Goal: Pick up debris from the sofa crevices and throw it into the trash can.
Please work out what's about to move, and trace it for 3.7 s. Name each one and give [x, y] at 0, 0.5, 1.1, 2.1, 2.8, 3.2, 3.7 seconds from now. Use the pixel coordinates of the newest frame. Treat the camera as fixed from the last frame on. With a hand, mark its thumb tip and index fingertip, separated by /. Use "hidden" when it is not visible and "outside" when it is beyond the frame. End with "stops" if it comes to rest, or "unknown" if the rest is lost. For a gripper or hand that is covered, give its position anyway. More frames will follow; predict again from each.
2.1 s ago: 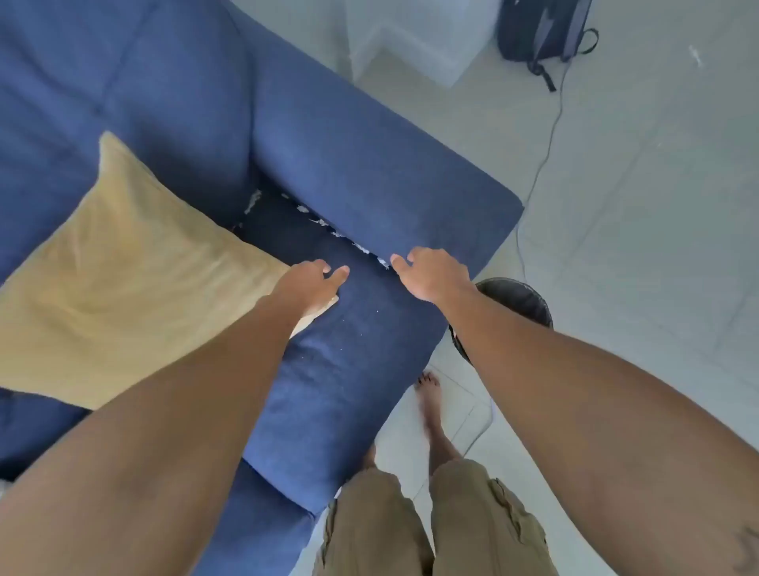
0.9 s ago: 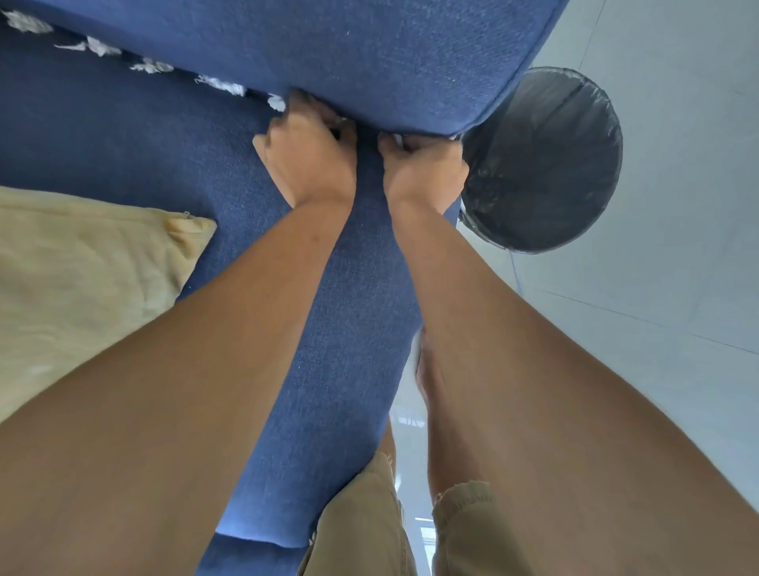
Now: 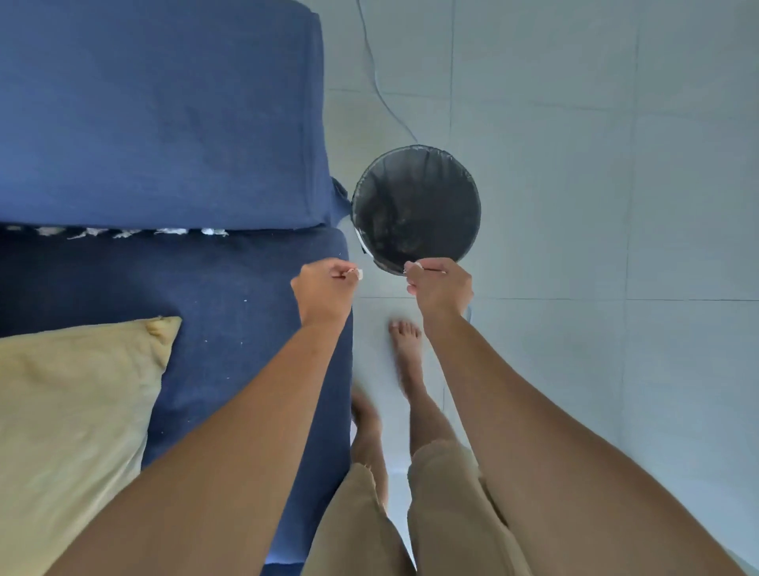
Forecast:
white tissue scrap: [412, 266] [432, 228] hidden hidden hidden hidden hidden
white tissue scrap: [358, 274] [430, 220] hidden hidden hidden hidden hidden
white tissue scrap: [213, 232] [213, 232] [213, 232] [214, 228] [307, 259] [426, 246] [433, 237]
white tissue scrap: [172, 232] [172, 232] [172, 232] [181, 228] [269, 263] [406, 228] [422, 239]
left hand: [355, 272]/[360, 274] [419, 227]/[417, 227] [232, 263]/[237, 262] [176, 228]/[170, 228] [270, 263]/[267, 253] [403, 230]/[400, 241] [405, 245]/[401, 235]
right hand: [413, 262]/[416, 264] [443, 244]/[441, 234] [314, 256]/[312, 260] [208, 226]/[222, 230] [304, 260]/[301, 255] [435, 246]/[430, 240] [450, 249]/[445, 236]

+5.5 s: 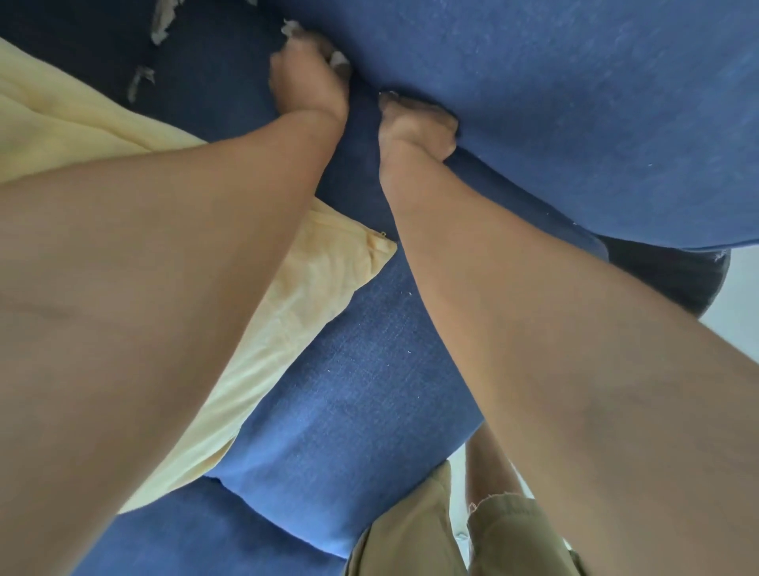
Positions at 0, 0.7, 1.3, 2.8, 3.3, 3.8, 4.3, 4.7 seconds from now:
white tissue scrap: [385, 94] [609, 248] [728, 334] hidden hidden hidden hidden hidden
white tissue scrap: [339, 59] [506, 217] [694, 317] hidden hidden hidden hidden hidden
white tissue scrap: [289, 27] [289, 27] [289, 27] [289, 27] [330, 57] [376, 92] [431, 133] [650, 264]
white tissue scrap: outside outside hidden hidden hidden hidden [382, 112] [596, 257]
left hand: [327, 55]/[325, 56] [503, 214]/[504, 216] [699, 312]/[679, 294] [255, 16]/outside unknown
right hand: [387, 102]/[398, 118] [562, 236]/[550, 252] [693, 326]/[691, 317] [287, 50]/[305, 27] unknown

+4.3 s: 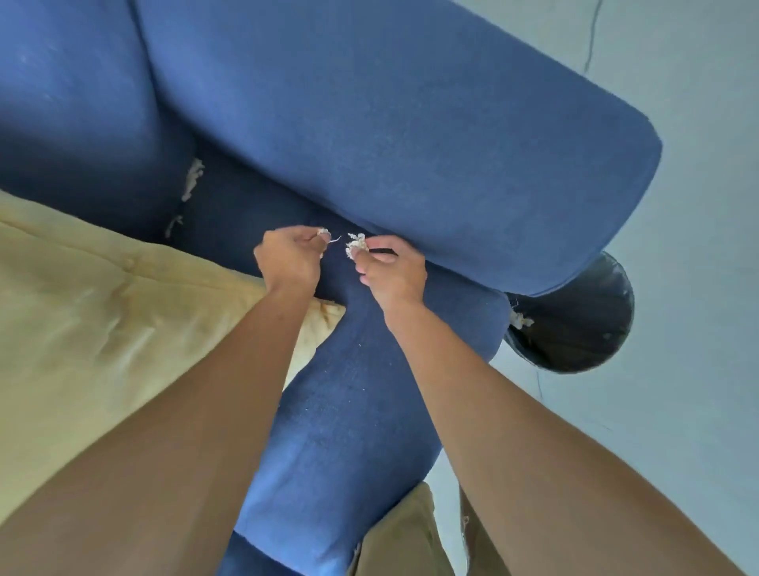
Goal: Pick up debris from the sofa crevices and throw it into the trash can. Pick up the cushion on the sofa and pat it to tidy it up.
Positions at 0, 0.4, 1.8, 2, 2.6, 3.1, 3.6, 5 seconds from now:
yellow cushion: [89, 327] [89, 327] [89, 327] [89, 327] [89, 327] [131, 372] [155, 357] outside
white tissue scrap: [356, 245] [518, 311] hidden hidden hidden hidden hidden hidden
white tissue scrap: [325, 235] [514, 321] hidden hidden hidden hidden hidden hidden
left hand: [322, 230]/[320, 231] [476, 307]/[472, 310] [662, 314]/[674, 318] [691, 247]/[714, 248] outside outside outside outside
right hand: [350, 249]/[360, 247] [516, 311]/[525, 312] [749, 311]/[745, 321] outside unknown

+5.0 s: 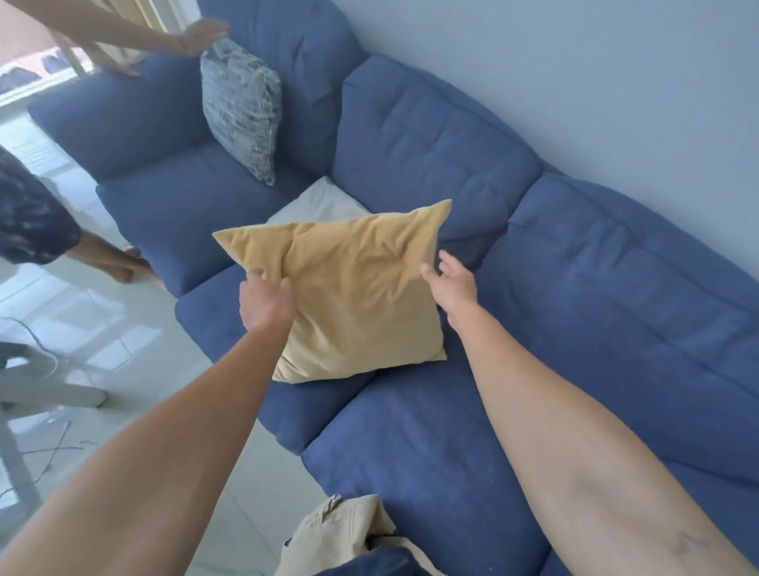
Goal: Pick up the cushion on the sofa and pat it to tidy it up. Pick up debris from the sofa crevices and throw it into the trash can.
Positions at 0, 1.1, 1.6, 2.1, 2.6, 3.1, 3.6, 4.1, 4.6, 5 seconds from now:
yellow cushion: [350, 291] [406, 282] stops
white tissue scrap: hidden [471, 312] [471, 313] [467, 316] [464, 351] [521, 472] outside outside outside hidden
white tissue scrap: hidden [486, 329] [488, 330] [490, 332] [492, 372] [538, 515] outside outside hidden hidden
left hand: [283, 282]/[261, 272] [468, 328]/[462, 314] [478, 313]/[469, 307] [470, 319]/[467, 314] [466, 355]/[467, 353] [518, 479]/[522, 474] outside outside outside outside
right hand: [422, 264]/[438, 252] [481, 335]/[492, 336] [482, 321]/[492, 330] [487, 331]/[484, 337] [490, 373]/[486, 370] [535, 517]/[535, 512] outside outside outside outside

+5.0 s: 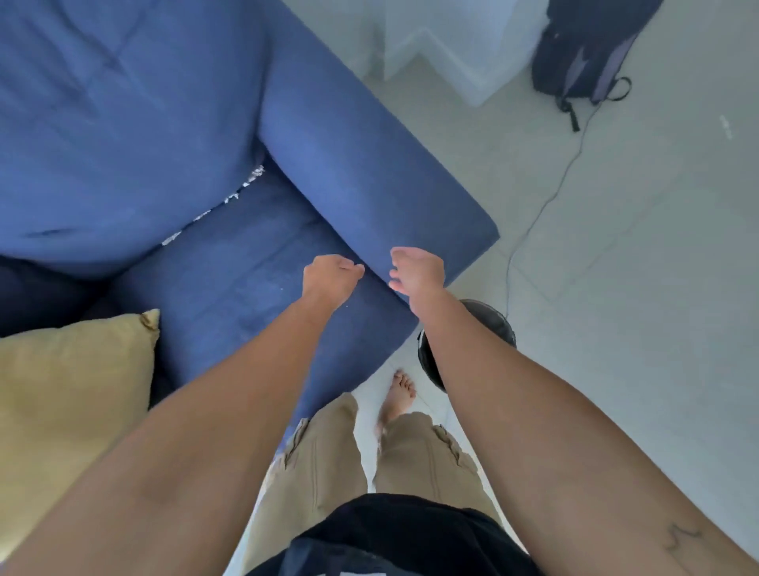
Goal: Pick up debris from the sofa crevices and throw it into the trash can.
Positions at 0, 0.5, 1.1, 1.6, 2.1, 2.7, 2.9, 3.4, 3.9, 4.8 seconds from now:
white tissue scrap: [171, 239] [171, 239] [170, 241] [169, 243] [160, 261] [290, 254] [395, 271] [504, 351] hidden hidden
white tissue scrap: [202, 215] hidden hidden [204, 220] [204, 250] [342, 240] [443, 264] [513, 360] hidden hidden
left hand: [355, 269]/[350, 278] [187, 295]/[176, 300] [178, 234]/[160, 246] [167, 238]/[161, 247] [160, 259]/[163, 261] [294, 249]/[288, 249] [399, 268]/[395, 272] [495, 347]/[492, 337] [438, 301]/[432, 300] [232, 250]/[214, 256]
right hand: [396, 259]/[388, 261] [208, 261]/[215, 259] [189, 218]/[205, 214] [197, 218]/[201, 225] [212, 250]/[213, 261] [343, 236]/[343, 238] [443, 263]/[441, 259] [527, 364]/[526, 355] [488, 299]/[473, 305] [245, 212]/[260, 206]

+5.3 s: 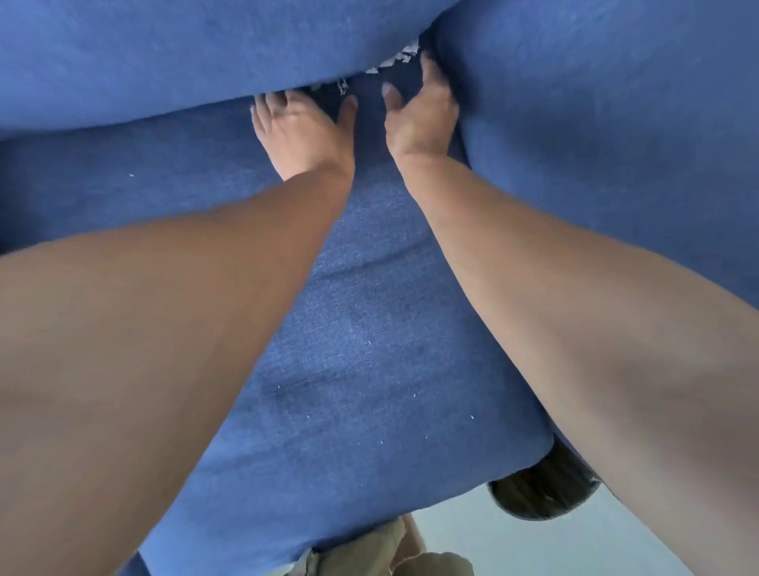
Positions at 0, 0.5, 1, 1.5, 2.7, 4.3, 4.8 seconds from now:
white tissue scrap: [342, 86] [326, 86] [322, 91] [311, 106] [596, 424] [558, 465] [558, 465]
white tissue scrap: [400, 56] [389, 62] [396, 65] [412, 114] [705, 438] [541, 485] [541, 485]
left hand: [348, 95]/[289, 93] [310, 85]/[300, 96] [332, 85]/[304, 82] [305, 112]/[308, 112] outside outside outside
right hand: [388, 88]/[427, 55] [397, 71]/[398, 71] [361, 63]/[379, 76] [399, 118]/[403, 113] outside outside outside

